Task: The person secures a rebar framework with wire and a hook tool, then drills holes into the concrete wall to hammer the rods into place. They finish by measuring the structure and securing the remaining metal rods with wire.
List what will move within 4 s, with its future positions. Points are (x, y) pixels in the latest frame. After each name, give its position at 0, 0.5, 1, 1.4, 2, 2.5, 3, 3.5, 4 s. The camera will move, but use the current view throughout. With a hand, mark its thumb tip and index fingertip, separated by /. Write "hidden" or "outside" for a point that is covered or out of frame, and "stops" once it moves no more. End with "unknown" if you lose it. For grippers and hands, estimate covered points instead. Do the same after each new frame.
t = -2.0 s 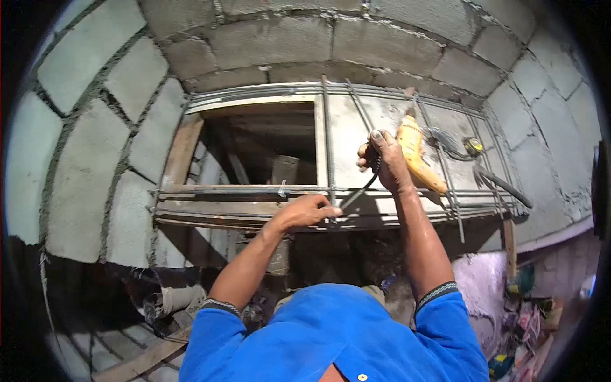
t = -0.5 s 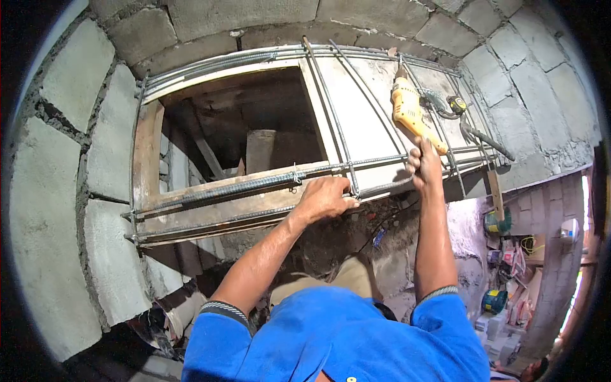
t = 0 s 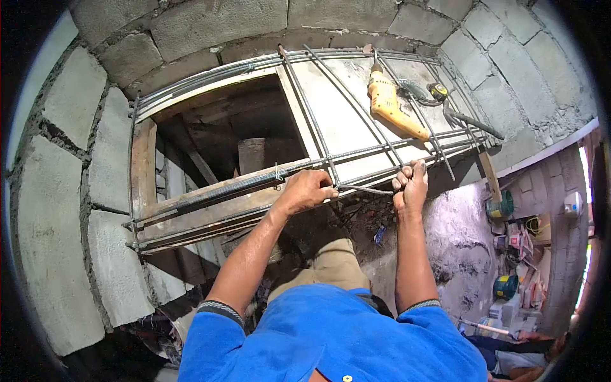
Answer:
bent steel tying hook with loop handle: (384, 192) (360, 144) (365, 146) (354, 137) (364, 135) (351, 144) (353, 149) (333, 112) (345, 83)
short rebar rod: (358, 105) (358, 105) (358, 105) (358, 105) (358, 105) (358, 105) (358, 105) (358, 105) (343, 87)
left hand: (337, 195)/(327, 187) (338, 194)/(328, 184) (336, 194)/(328, 183) (344, 192)/(328, 185) (349, 181)/(328, 177) (350, 175)/(329, 176) (348, 168)/(325, 173) stops
right hand: (423, 161)/(415, 163) (339, 97)/(341, 107) (359, 100)/(355, 107) (331, 96)/(327, 104) (355, 99)/(345, 115) (341, 110)/(337, 123) (337, 121)/(337, 132) (322, 115)/(334, 125) (343, 85)/(344, 87)

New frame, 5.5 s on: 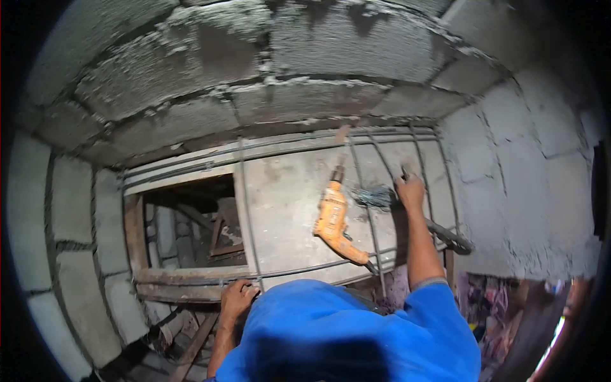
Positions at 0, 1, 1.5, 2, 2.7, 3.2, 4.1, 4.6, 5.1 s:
bent steel tying hook with loop handle: (406, 180) (394, 201) (298, 228) (294, 226) (281, 227) (276, 189) (274, 162) (254, 188) (262, 197)
piece of thin tie wire: hidden (382, 203) (292, 248) (276, 237) (263, 227) (260, 160) (256, 152) (232, 176) (230, 186)
left hand: (256, 290)/(247, 284) (244, 267)/(240, 262) (297, 250)/(300, 245) (256, 225)/(267, 212) (260, 214)/(261, 214) (248, 167)/(236, 152) (245, 165)/(237, 159) (225, 169)/(230, 169) (218, 174)/(223, 177)
right hand: (397, 181)/(405, 178) (391, 206)/(395, 198) (291, 238)/(294, 230) (283, 230)/(289, 238) (268, 231)/(275, 237) (261, 167)/(264, 179) (267, 158)/(275, 161) (238, 180)/(246, 186) (244, 187)/(250, 195)

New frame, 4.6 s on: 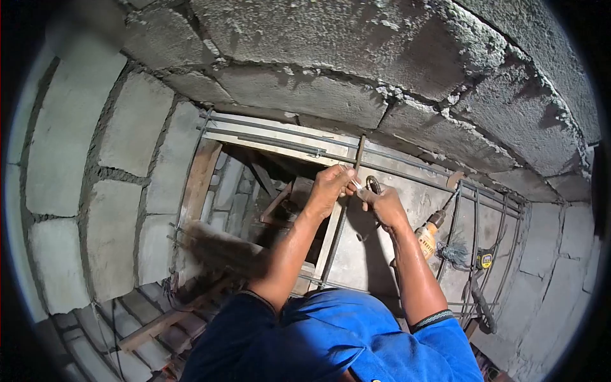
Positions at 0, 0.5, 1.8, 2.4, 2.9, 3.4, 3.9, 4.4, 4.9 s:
bent steel tying hook with loop handle: (375, 208) (377, 221) (400, 251) (385, 232) (386, 203) (379, 204) (378, 203) (390, 197) (376, 201)
piece of thin tie wire: (356, 184) (350, 194) (349, 166) (355, 171) (358, 170) stops
left hand: (352, 174)/(355, 175) (344, 177)/(346, 181) (349, 154)/(351, 157) (351, 161)/(353, 161) (352, 158)/(354, 159) (353, 152)/(355, 157) (357, 162)/(370, 175) (368, 170)/(371, 173) (344, 156)/(348, 144)
right hand: (362, 192)/(366, 202) (363, 202)/(365, 212) (417, 230)/(418, 228) (383, 257)/(385, 250) (387, 213)/(382, 214) (382, 210)/(381, 213) (379, 213)/(380, 218) (404, 210)/(409, 207) (386, 220)/(391, 215)

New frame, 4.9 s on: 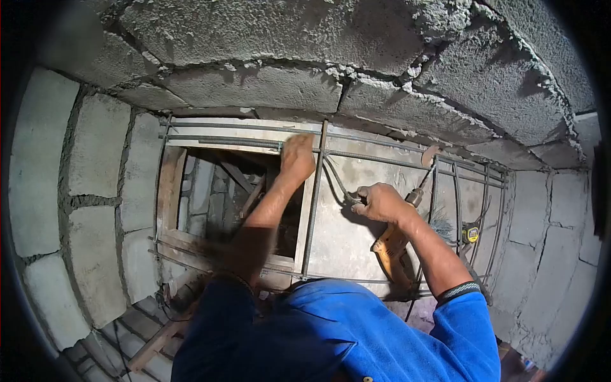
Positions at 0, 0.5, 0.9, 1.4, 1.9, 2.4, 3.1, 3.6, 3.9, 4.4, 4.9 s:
bent steel tying hook with loop handle: (344, 189) (352, 186) (356, 160) (365, 149) (364, 158) (352, 187) (341, 186) (351, 158) (345, 147) (362, 167) (392, 202)
left hand: (306, 145)/(308, 132) (314, 157)/(319, 149) (322, 171)/(331, 151) (334, 162)/(315, 137) (333, 164)/(314, 142) (332, 157)/(313, 142) (339, 154)/(318, 146) (318, 153)/(317, 144) (318, 161)/(319, 146) (334, 165)/(321, 148) (331, 163)/(320, 152)
right hand: (357, 208)/(362, 201) (366, 204)/(369, 195) (380, 176)/(370, 168) (379, 144)/(384, 156) (383, 172)/(383, 162) (374, 202)/(373, 202) (346, 204)/(354, 200) (365, 165)/(367, 160) (361, 149)/(363, 146) (361, 175)/(369, 180) (392, 209)/(402, 211)

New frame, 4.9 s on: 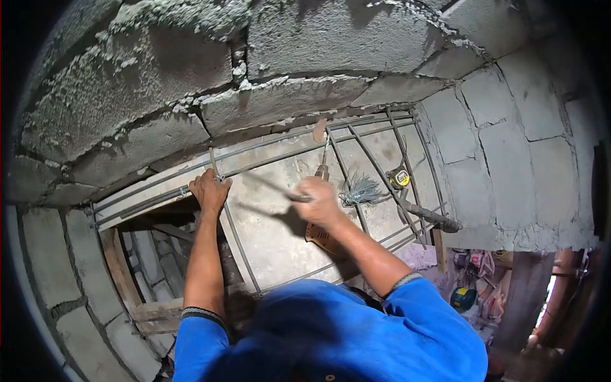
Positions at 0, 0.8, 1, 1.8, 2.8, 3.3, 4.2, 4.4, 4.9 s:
bent steel tying hook with loop handle: (284, 192) (368, 178) (290, 214) (275, 214) (262, 215) (270, 181) (273, 202) stops
piece of thin tie wire: hidden (360, 211) (292, 255) (263, 248) (249, 240) (208, 208) (198, 183) (199, 172) (198, 167)
long rebar rod: (258, 146) (258, 146) (258, 146) (258, 146) (258, 146) (258, 146) (239, 152) stops
left hand: (229, 183)/(216, 178) (258, 255)/(246, 242) (292, 267)/(279, 238) (259, 256)/(260, 242) (245, 229)/(238, 220) (208, 206)/(214, 204) (196, 178)/(194, 175) (198, 169)/(193, 164) (198, 168)/(191, 158)
right hand: (287, 198)/(299, 195) (358, 201)/(364, 197) (300, 260)/(301, 250) (269, 241)/(274, 245) (255, 243)/(261, 248) (269, 196)/(273, 193) (273, 145)/(267, 140) stops

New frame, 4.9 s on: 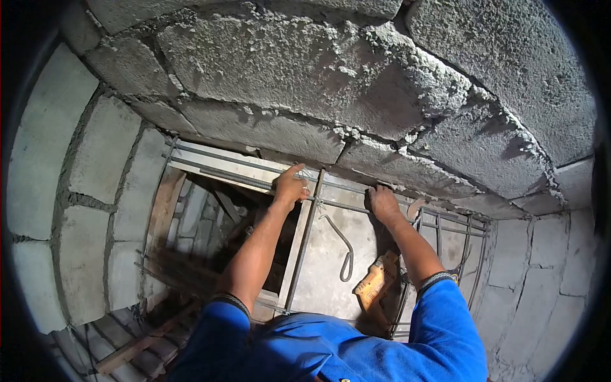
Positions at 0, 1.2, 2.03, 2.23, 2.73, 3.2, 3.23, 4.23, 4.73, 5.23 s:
bent steel tying hook with loop handle: (347, 243) (347, 243) (347, 243) (347, 243) (347, 243) (347, 243) (347, 243) (347, 247) (403, 237) (367, 248)
long rebar rod: (342, 187) (343, 187) (365, 193) (359, 193) (347, 192) (349, 193) (350, 193) (372, 195) stops
left hand: (307, 182)/(303, 167) (303, 181)/(304, 179) (316, 185)/(320, 179) (338, 225)/(342, 219) (334, 227)/(334, 220) (366, 198)/(367, 191) (365, 198)/(366, 192) (342, 221)/(349, 212) (320, 250)/(321, 235) (374, 224)/(375, 232)
right hand: (373, 197)/(373, 191) (376, 198)/(376, 195) (451, 220)/(452, 222) (457, 213)/(454, 219) (454, 211)/(455, 215) (457, 217)/(457, 221) (457, 215)/(455, 218) (358, 256)/(361, 252) (410, 245)/(411, 236) (391, 269)/(389, 254)

